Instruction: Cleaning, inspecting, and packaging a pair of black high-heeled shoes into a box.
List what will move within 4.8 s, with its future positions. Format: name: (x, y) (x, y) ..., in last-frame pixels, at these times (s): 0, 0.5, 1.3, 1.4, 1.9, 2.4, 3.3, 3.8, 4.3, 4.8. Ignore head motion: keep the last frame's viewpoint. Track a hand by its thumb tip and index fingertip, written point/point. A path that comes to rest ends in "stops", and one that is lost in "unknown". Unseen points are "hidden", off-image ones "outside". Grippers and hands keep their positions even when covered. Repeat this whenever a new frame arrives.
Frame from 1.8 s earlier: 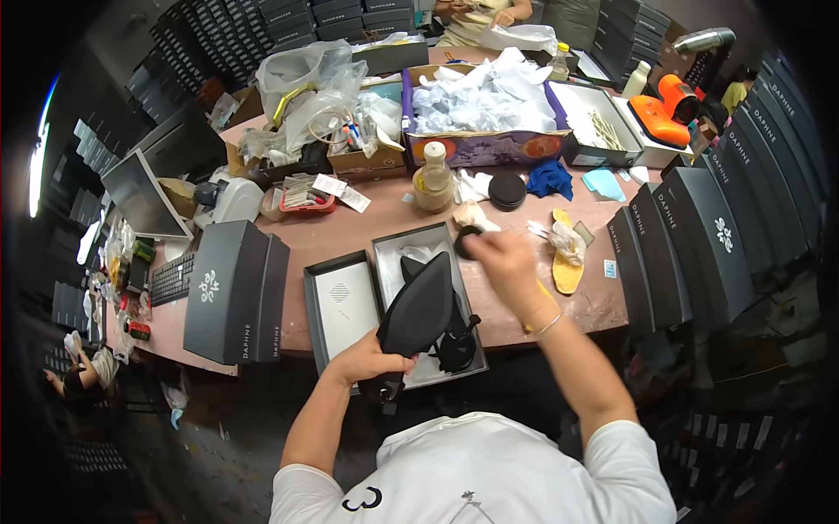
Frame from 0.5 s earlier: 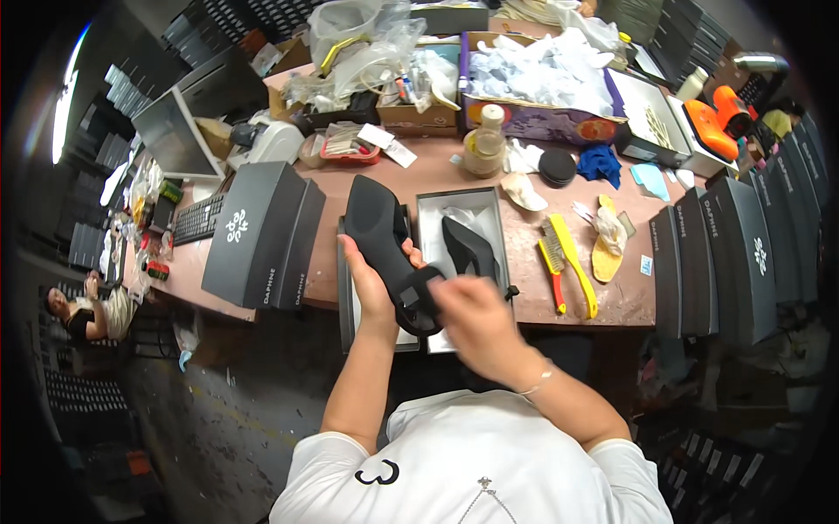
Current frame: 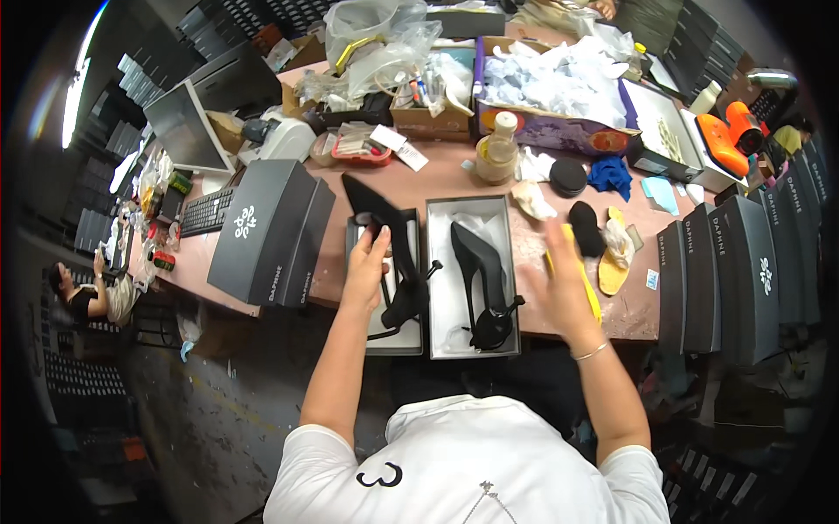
black high-heeled shoe: (393, 252) (433, 235) (386, 299) (391, 301) (352, 323) (336, 262) (385, 239) stops
black high-heeled shoe: (482, 282) (482, 282) (482, 282) (482, 282) (482, 282) (482, 282) (484, 254) (465, 276) (429, 289) (412, 309)
yellow brush with red handle: (561, 280) (561, 280) (560, 265) (562, 255) (464, 324) (509, 293) (558, 285) (516, 300) (550, 291) (478, 305)
left hand: (386, 229)/(388, 223) (364, 287)/(392, 283) (378, 271)/(411, 275) (375, 272)/(412, 273) (335, 253)/(373, 255) (342, 265)/(372, 265) (483, 279)/(467, 248) (445, 295)/(477, 297) (417, 281)/(426, 265) (395, 267)/(414, 262)
right hand: (521, 272)/(541, 225) (430, 266)/(431, 244) (560, 293)/(572, 269) (570, 290)/(580, 261) (487, 347)/(461, 317) (509, 335)/(509, 291) (533, 307)/(533, 294) (484, 326)/(473, 298) (537, 327)/(549, 284) (498, 337)/(473, 305)

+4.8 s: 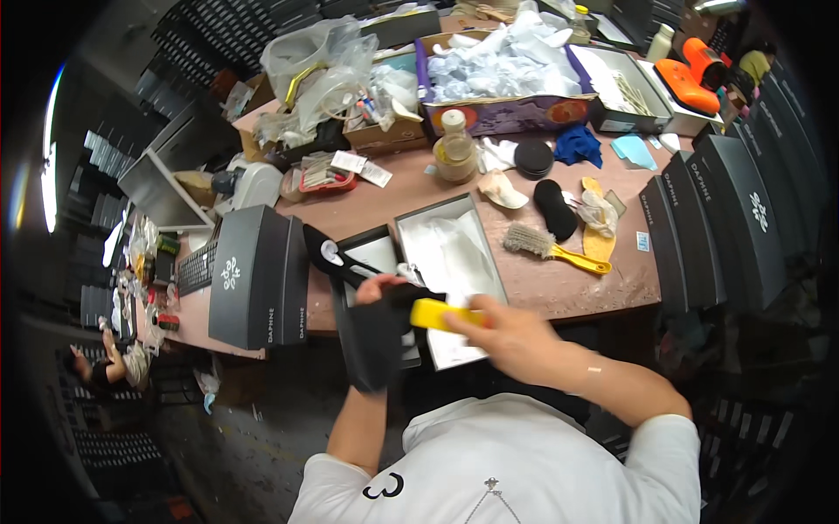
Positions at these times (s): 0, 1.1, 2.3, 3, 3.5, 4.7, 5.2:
black high-heeled shoe: (380, 334) (474, 258) (445, 308) (477, 295) (434, 298) (435, 269) (460, 283)
yellow brush with red handle: (446, 316) (449, 314) (494, 227) (484, 203) (503, 211) (490, 238) (490, 238)
left hand: (371, 290)/(390, 281) (440, 311)/(459, 313) (413, 328)/(438, 312) (453, 320)/(480, 324) (443, 300)/(444, 280) (416, 269)/(439, 267) (415, 286)/(431, 277)
right hand: (485, 337)/(452, 313) (512, 293)/(499, 279) (538, 241)/(531, 222) (474, 288)/(479, 227) (498, 267)/(498, 219) (465, 327)/(464, 282) (544, 272)/(508, 276)

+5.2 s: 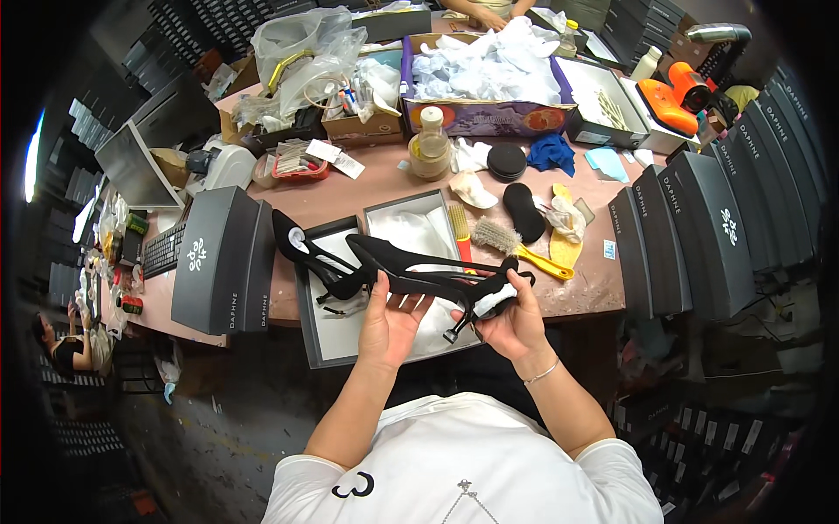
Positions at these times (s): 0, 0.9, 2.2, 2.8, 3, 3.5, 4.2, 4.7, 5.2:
black high-heeled shoe: (426, 274) (422, 300) (427, 293) (422, 293) (425, 294) (423, 294) (551, 275) (556, 277) (523, 312)
white fabric shoe bag: (417, 236) (417, 236) (417, 236) (417, 236) (417, 236) (422, 238) (423, 271) (401, 277) (403, 234)
left hand: (381, 275)/(396, 268) (441, 349)/(440, 358) (455, 353)/(445, 350) (450, 352)/(441, 343) (432, 343)/(426, 333) (398, 222)/(399, 221) (447, 316)/(440, 300) (332, 253)/(333, 223) (405, 205)/(410, 192)
right hand: (511, 269)/(474, 271) (448, 348)/(457, 338) (481, 348)/(482, 340) (462, 295)/(440, 282) (471, 325)/(453, 285) (457, 338)/(455, 321) (593, 326)/(571, 312) (596, 325)/(573, 310) (605, 338)/(575, 336)

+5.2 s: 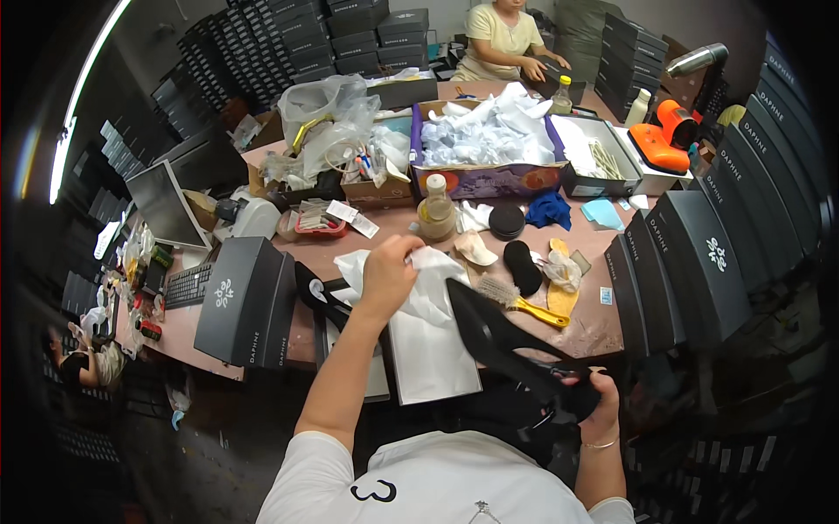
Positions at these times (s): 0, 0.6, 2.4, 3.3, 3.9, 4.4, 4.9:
black high-heeled shoe: (518, 354) (490, 330) hidden hidden hidden hidden hidden
white fabric shoe bag: (413, 286) (436, 291) (582, 276) (581, 296) stops
translucent tissue paper sheet: (433, 356) (433, 356) (433, 329) (354, 338) (397, 356) (460, 322) (435, 333)
left hand: (416, 261)/(420, 250) (431, 287)/(435, 277) (468, 349)/(466, 342) (291, 349)/(292, 346) (422, 369)/(422, 330) (448, 328)/(453, 310) (343, 370)/(333, 360)
right hand: (595, 375)/(566, 374) (548, 337)/(517, 330) (579, 304)/(591, 282) (454, 358)/(447, 338) (481, 330)/(475, 320) (494, 333)/(485, 312) (447, 367)/(438, 329)

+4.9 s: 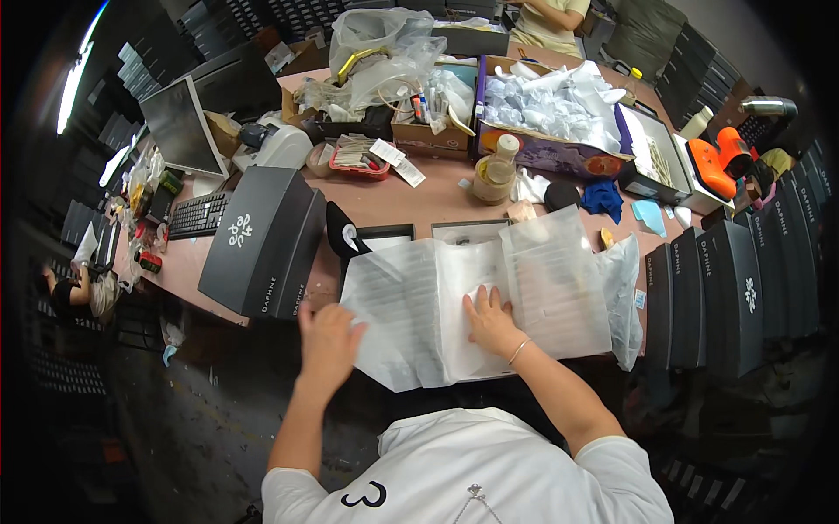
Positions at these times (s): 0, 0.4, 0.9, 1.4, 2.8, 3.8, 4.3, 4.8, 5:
white fabric shoe bag: hidden hidden (661, 144) (637, 136) (522, 250) (346, 337) (352, 363) (254, 357) (279, 389)
open gray shoe box: (476, 299) (497, 302) (503, 297) (482, 292) stops
left hand: (368, 334)/(358, 321) (431, 313)/(422, 290) (437, 315)/(430, 282) (462, 324)/(461, 304) (509, 321)/(503, 298) (363, 395)/(351, 385) (337, 390)/(329, 379) (250, 402)/(233, 379) (273, 396)/(262, 368)
right hand: (470, 338)/(468, 298) (495, 309)/(518, 270) (515, 306)/(528, 263) (655, 164)/(655, 156) (507, 306)/(512, 294) (368, 361)/(379, 350) (367, 368)/(393, 380) (392, 289)/(381, 248) (379, 281)/(361, 260)

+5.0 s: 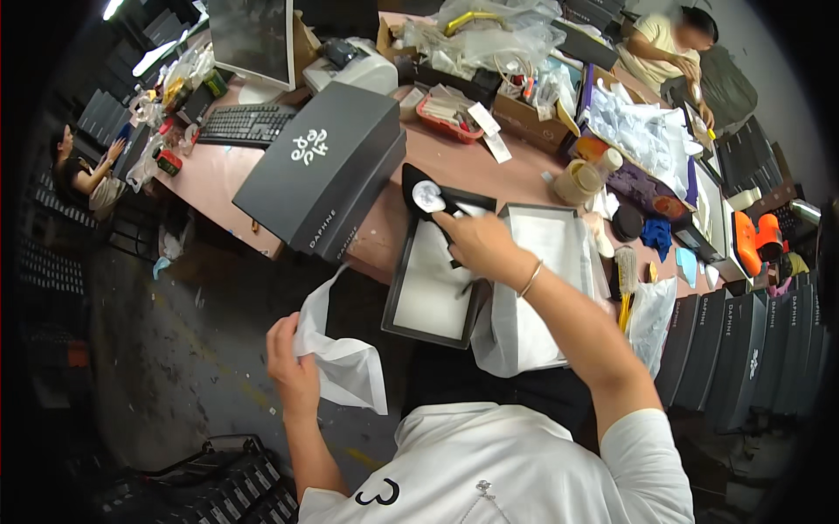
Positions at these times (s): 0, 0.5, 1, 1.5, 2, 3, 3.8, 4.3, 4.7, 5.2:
black high-heeled shoe: (438, 204) (442, 225) (445, 217) (639, 321) (643, 343) (608, 342) (607, 322) (648, 336) (678, 346) (667, 338)
white fabric shoe bag: (341, 354) (390, 369) (360, 351) (497, 235) (553, 281) (614, 273) (602, 274) (639, 322) (684, 342) (667, 334)
white shoe support stick: hidden hidden hidden (677, 398) (655, 409) (621, 368) (600, 356) hidden hidden hidden
left hand: (301, 350)/(299, 315) (354, 344)/(370, 313) (310, 334)/(312, 319) (462, 162)/(491, 132) (602, 250)/(601, 240) (563, 303)/(600, 289) (566, 337)/(600, 332) (598, 379)/(626, 385) (670, 337)/(671, 329) (630, 342)/(636, 330)
right hand: (455, 248)/(442, 220) (455, 306)/(451, 237) (428, 270)/(436, 236) (682, 367)/(661, 345) (659, 393)/(652, 378) (625, 338)/(613, 319) (605, 329)/(599, 313) (637, 358)/(628, 326) (673, 364)/(678, 359) (652, 345)/(655, 338)

